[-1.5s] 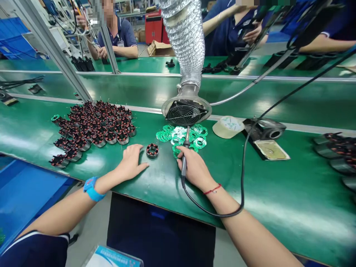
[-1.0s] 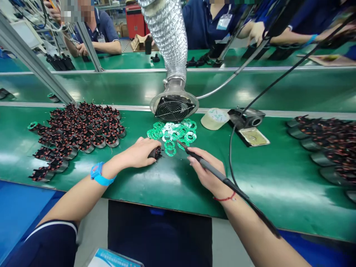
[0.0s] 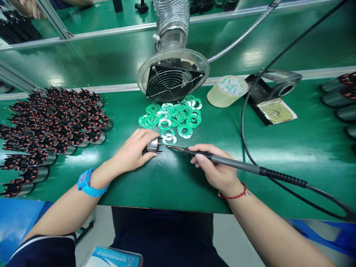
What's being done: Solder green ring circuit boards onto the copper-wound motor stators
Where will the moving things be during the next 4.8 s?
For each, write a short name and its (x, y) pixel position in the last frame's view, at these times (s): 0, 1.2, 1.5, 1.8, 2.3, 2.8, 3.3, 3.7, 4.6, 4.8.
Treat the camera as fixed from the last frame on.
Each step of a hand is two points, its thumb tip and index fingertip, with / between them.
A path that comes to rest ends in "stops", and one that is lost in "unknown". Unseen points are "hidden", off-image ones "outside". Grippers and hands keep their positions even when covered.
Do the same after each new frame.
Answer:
soldering iron: (224, 161) (197, 159) (181, 161) (178, 163) (168, 152) (171, 162) (180, 160) (184, 160) (183, 163) (171, 159)
copper-wound motor stator: (154, 145) (154, 152) (155, 155) (156, 156) (157, 150) (154, 151) (158, 151) (161, 150) (158, 152) (155, 151)
green ring circuit board: (185, 131) (174, 143) (164, 162) (168, 158) (161, 146) (157, 150) (159, 149) (162, 147) (159, 150) (157, 148)
left hand: (157, 152)/(161, 137) (159, 163)/(159, 144) (157, 164)/(163, 149) (152, 159)/(161, 148) (152, 154)/(158, 144) (155, 156)/(161, 143) (160, 155)/(168, 143) (164, 150)/(167, 137) (161, 161)/(168, 137) (150, 159)/(155, 142)
right hand: (194, 154)/(188, 150) (175, 145)/(179, 132) (161, 156)/(164, 140) (163, 165)/(163, 149) (160, 151)/(152, 139) (160, 158)/(157, 143) (168, 154)/(169, 141) (170, 153)/(172, 141) (167, 157)/(171, 140) (162, 158)/(154, 140)

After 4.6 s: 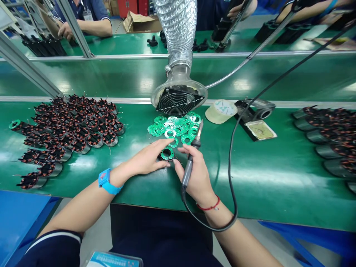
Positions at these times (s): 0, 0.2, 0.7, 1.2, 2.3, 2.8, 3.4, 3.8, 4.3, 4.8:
soldering iron: (189, 165) (178, 161) (176, 163) (202, 163) (180, 156) (176, 160) (199, 162) (206, 169) (174, 163) (177, 160)
left hand: (169, 164)/(176, 143) (158, 161)/(164, 147) (161, 150)/(161, 153) (154, 146)/(155, 149) (161, 150)/(158, 151) (160, 149)/(161, 151) (153, 148)/(153, 152) (153, 149)/(153, 151) (154, 149)/(154, 151) (159, 152)/(159, 154)
right hand: (175, 160)/(180, 144) (171, 160)/(165, 144) (165, 160)/(161, 145) (186, 158)/(181, 147) (165, 156)/(170, 137) (163, 161)/(162, 142) (185, 156)/(181, 144) (186, 162)/(179, 156) (165, 160)/(160, 142) (164, 159)/(166, 141)

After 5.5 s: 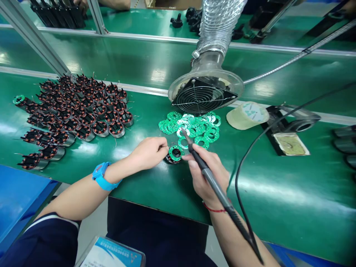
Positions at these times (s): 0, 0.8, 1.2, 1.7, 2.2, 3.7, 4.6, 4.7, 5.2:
soldering iron: (208, 175) (223, 177) (198, 163) (197, 165) (187, 166) (214, 153) (275, 141) (279, 146) (271, 156)
copper-wound motor stator: (174, 156) (176, 155) (174, 155) (177, 154) (178, 154) (190, 156) (167, 70) (166, 71) (139, 72)
green ring circuit board: (176, 153) (177, 152) (176, 152) (179, 152) (179, 152) (194, 152) (169, 67) (167, 67) (139, 67)
left hand: (166, 148)/(163, 154) (165, 149)/(163, 155) (165, 149)/(166, 148) (176, 161)/(179, 148) (171, 155)/(174, 149) (173, 159)/(182, 135) (170, 72)/(165, 64) (165, 74)/(160, 62) (133, 134)/(129, 128)
right hand: (189, 161)/(191, 146) (201, 164)/(202, 149) (178, 157)/(187, 139) (179, 156)/(190, 142) (174, 158)/(179, 145) (201, 145)/(209, 129) (266, 128)/(263, 116) (272, 128)/(269, 115) (253, 137)/(250, 124)

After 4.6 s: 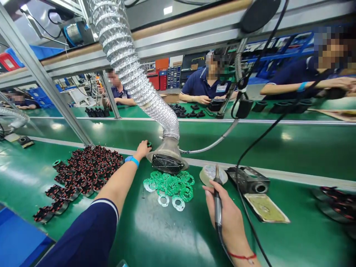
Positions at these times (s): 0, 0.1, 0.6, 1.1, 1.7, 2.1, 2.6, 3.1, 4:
soldering iron: (217, 204) (220, 209) (208, 217) (178, 222) (174, 214) (195, 238) (203, 240) (196, 251) (186, 237)
copper-wound motor stator: (149, 145) (147, 146) (127, 151) stops
green ring circuit board: (149, 144) (148, 144) (127, 149) stops
copper-wound motor stator: hidden hidden (119, 180) (141, 205) (145, 206) (148, 206) (151, 202) (151, 203) (151, 205)
left hand: (153, 144)/(151, 139) (150, 145)/(147, 138) (123, 189)/(121, 184) (132, 209)/(136, 199) (144, 215)/(149, 201) (149, 215)/(156, 200) (153, 210)/(157, 197) (153, 211)/(158, 199) (153, 211)/(158, 200)
right hand: (207, 192)/(207, 181) (209, 192)/(210, 181) (192, 198)/(195, 188) (167, 215)/(171, 202) (167, 210)/(166, 198) (179, 221)/(177, 214) (180, 222)/(177, 218) (178, 228)/(174, 225) (175, 223)/(173, 209)

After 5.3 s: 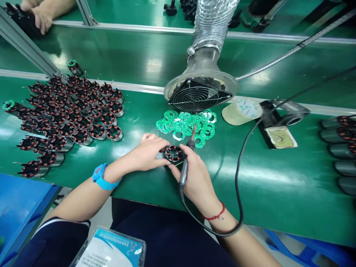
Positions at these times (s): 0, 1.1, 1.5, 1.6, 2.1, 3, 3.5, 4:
soldering iron: (186, 165) (191, 158) (198, 157) (200, 159) (201, 162) (190, 160) (200, 165) (228, 174)
copper-wound motor stator: (173, 154) (177, 150) (180, 152) (180, 153) (179, 151) (176, 150) stops
left hand: (170, 161)/(169, 151) (176, 157)/(183, 145) (182, 157)/(190, 146) (180, 158)/(190, 149) (181, 155)/(190, 142) (175, 148)/(170, 148) (168, 143)/(167, 146) (166, 143)/(166, 146)
right hand: (171, 163)/(179, 146) (181, 156)/(182, 138) (188, 156)/(192, 138) (188, 156)/(194, 139) (187, 157)/(192, 143) (174, 155)/(177, 139) (184, 154)/(184, 141) (204, 163)/(195, 158)

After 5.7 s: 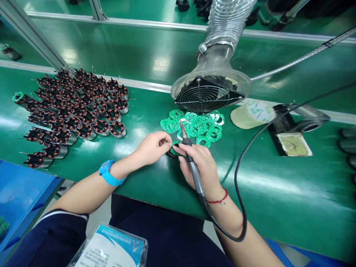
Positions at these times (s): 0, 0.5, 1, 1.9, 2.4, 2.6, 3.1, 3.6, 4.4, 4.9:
soldering iron: (193, 166) (230, 178) (204, 165) (190, 161) (198, 168) (219, 170) (230, 181) (197, 161) (195, 160) (197, 157)
left hand: (170, 145)/(170, 148) (166, 144)/(167, 147) (166, 144)/(167, 146) (172, 148)/(172, 151) (169, 145)/(167, 150) (168, 144)/(165, 150) (167, 144)/(165, 150) (166, 145)/(165, 149) (176, 157)/(182, 141) (175, 157)/(179, 142)
right hand: (181, 156)/(177, 144) (204, 166)/(197, 157) (188, 157)/(191, 139) (173, 158)/(178, 138) (184, 157)/(183, 141) (198, 160)/(198, 146) (204, 170)/(196, 159) (180, 153)/(186, 135) (182, 152)/(186, 139) (181, 150)/(189, 136)

